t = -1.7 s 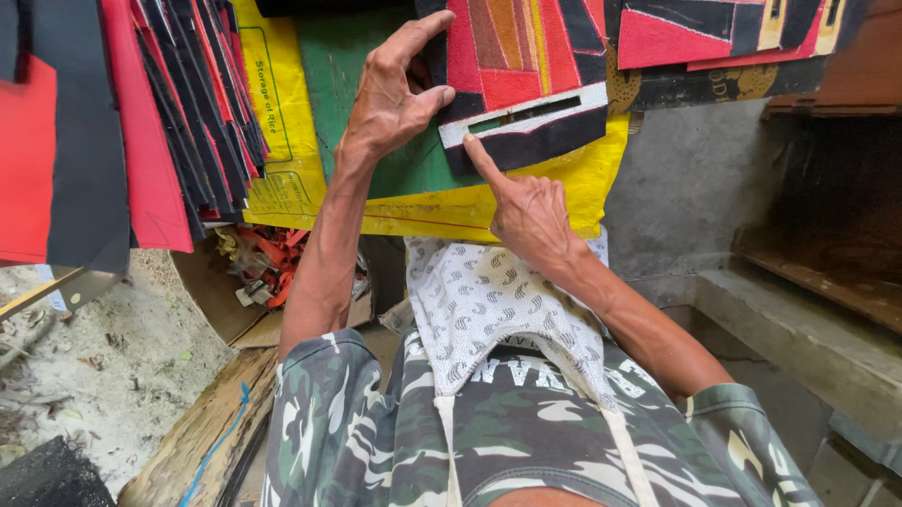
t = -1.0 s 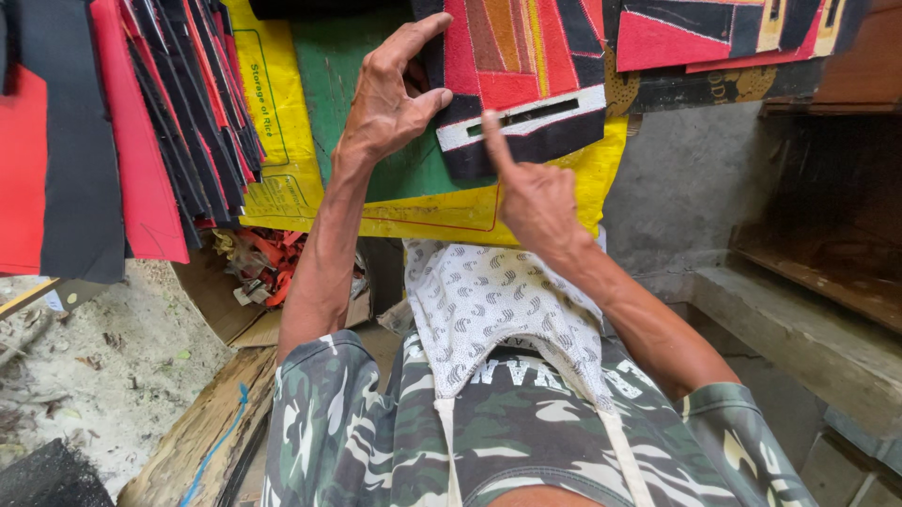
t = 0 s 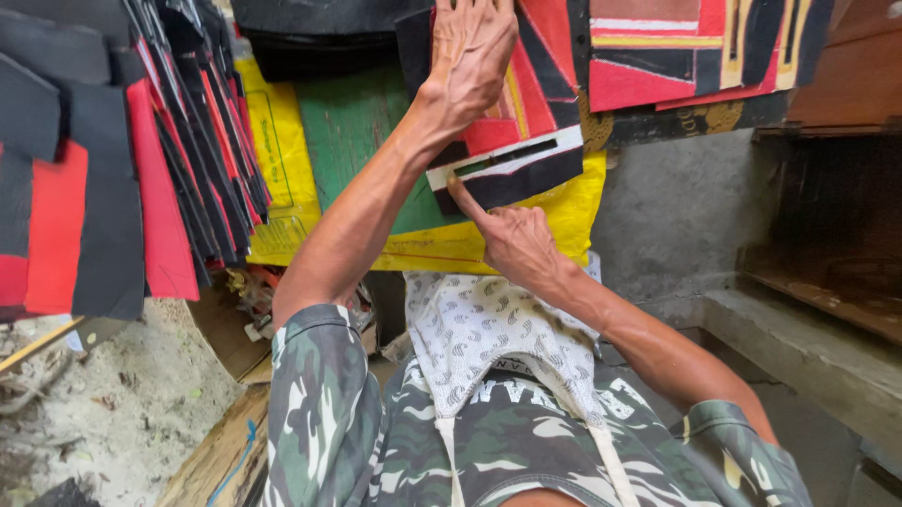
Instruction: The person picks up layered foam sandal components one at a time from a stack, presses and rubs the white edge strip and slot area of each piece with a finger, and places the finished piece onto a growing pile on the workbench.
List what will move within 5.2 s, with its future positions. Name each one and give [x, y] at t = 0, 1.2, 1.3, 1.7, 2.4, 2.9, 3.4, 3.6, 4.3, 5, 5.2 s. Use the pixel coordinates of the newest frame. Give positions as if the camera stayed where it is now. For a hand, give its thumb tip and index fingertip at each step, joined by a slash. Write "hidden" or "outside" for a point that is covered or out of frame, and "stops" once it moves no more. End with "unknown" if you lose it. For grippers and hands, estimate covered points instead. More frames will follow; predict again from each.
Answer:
red and black patchwork panel with brown stripes and white slotted strip: [507, 99] [475, 159] [480, 159] [482, 141] [507, 177] [504, 180] [500, 178] [502, 179] [508, 173] [509, 183] [506, 181]
left hand: [495, 39]/[505, 3] [440, 208]/[422, 190] [432, 211]/[427, 212] [429, 204]/[421, 183] [461, 234]/[447, 186] [462, 232]/[455, 195] [461, 231]/[454, 194] [462, 231]/[455, 194] [464, 229]/[456, 191] [455, 220]/[447, 187] [455, 218]/[446, 182]

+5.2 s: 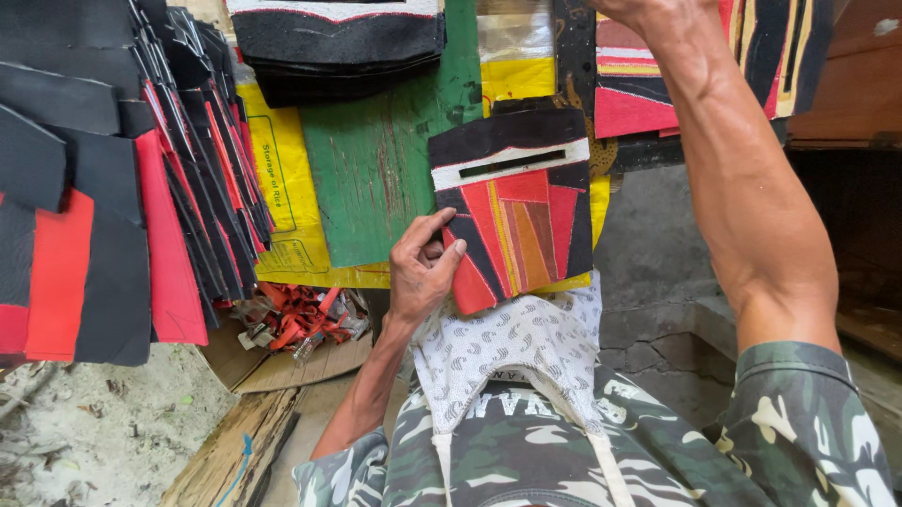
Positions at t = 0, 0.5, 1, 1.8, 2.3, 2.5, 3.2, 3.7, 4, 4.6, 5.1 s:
left hand: [461, 244]/[453, 208] [463, 248]/[445, 191] stops

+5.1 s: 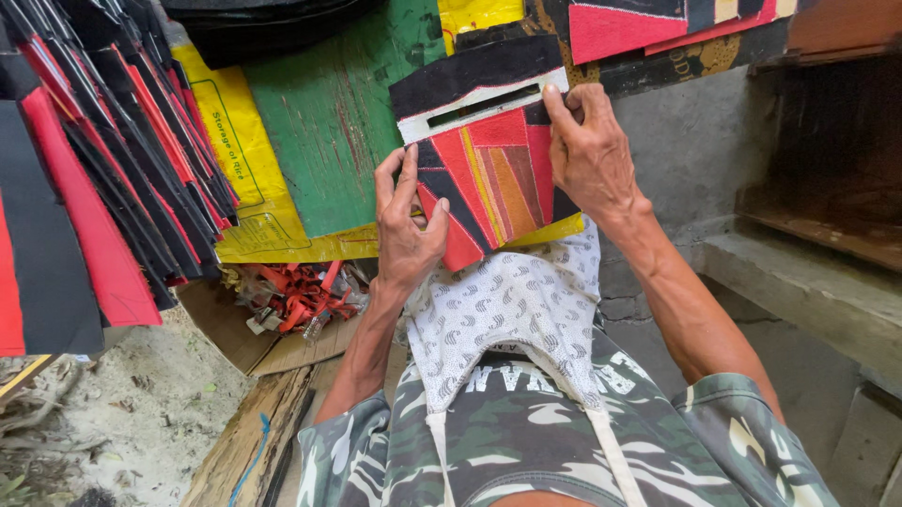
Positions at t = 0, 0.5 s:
right hand: [561, 127]/[549, 84] [515, 154]/[496, 110]

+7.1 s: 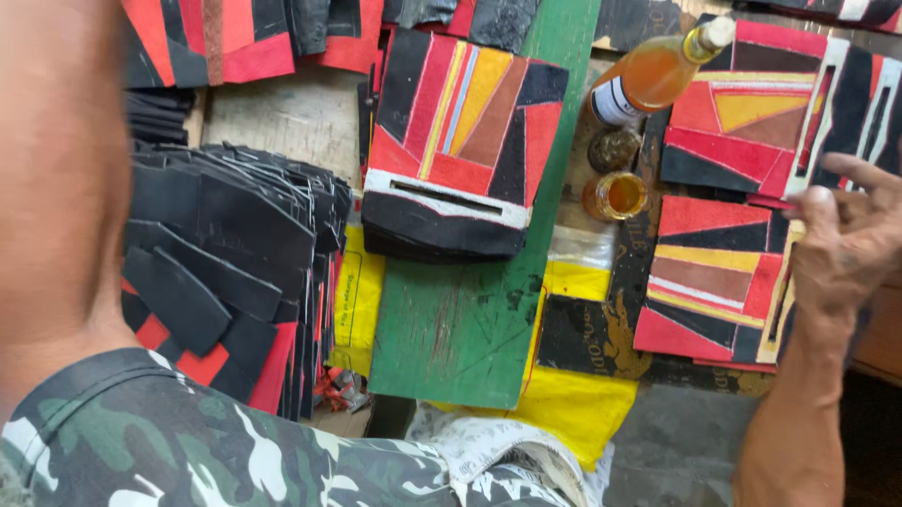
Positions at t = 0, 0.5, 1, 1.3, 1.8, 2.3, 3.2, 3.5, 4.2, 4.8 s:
red and black patchwork panel with yellow wedge and white slotted strip: [459, 135] [455, 140] [594, 222] [622, 310] [555, 303] [554, 307] [559, 308] [562, 310] [562, 318] [564, 322]
right hand: [821, 205]/[870, 161] [704, 251]/[780, 206] [629, 301]/[797, 249] [640, 368]/[764, 288] [714, 268]/[731, 235] [670, 220]/[642, 187] [688, 237]/[664, 215] unknown

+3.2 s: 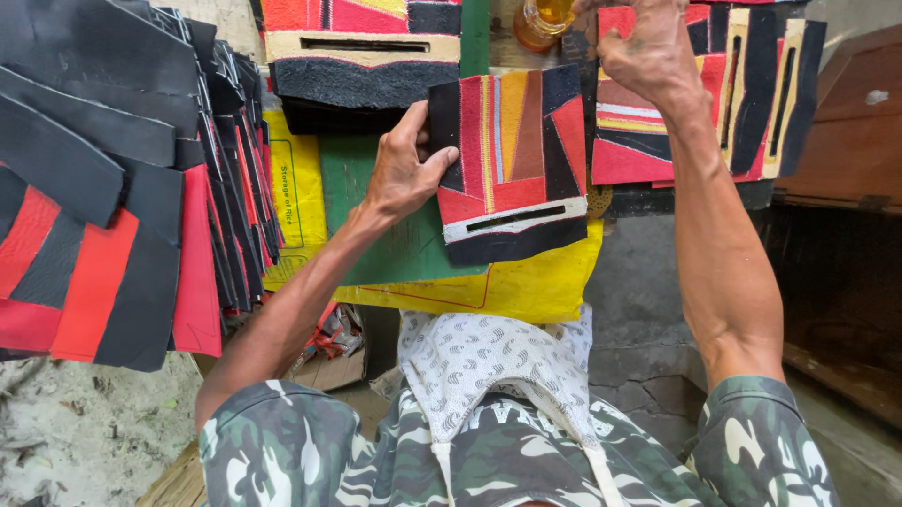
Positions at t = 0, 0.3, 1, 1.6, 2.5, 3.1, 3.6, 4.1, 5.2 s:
left hand: [454, 151]/[440, 108] [473, 186]/[464, 113] [466, 196]/[466, 119] [470, 199]/[468, 123] [466, 191]/[462, 116] [467, 194]/[467, 120] [467, 196]/[465, 117] [467, 194]/[472, 127] [466, 197]/[470, 127]

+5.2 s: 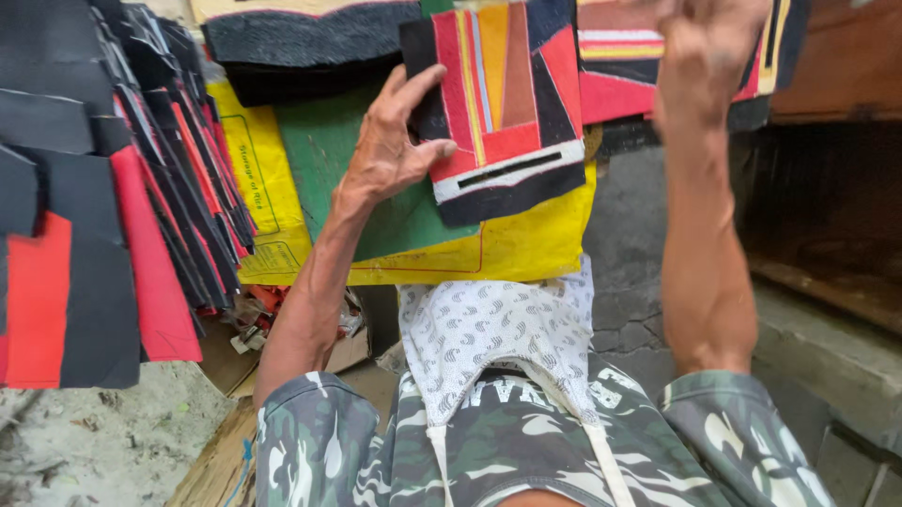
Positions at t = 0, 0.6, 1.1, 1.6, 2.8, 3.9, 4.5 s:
right hand: [653, 61]/[656, 36] [540, 235]/[552, 148] [512, 244]/[518, 159] [498, 244]/[494, 165] [490, 240]/[455, 176] [483, 241]/[464, 175] [480, 237]/[457, 177]

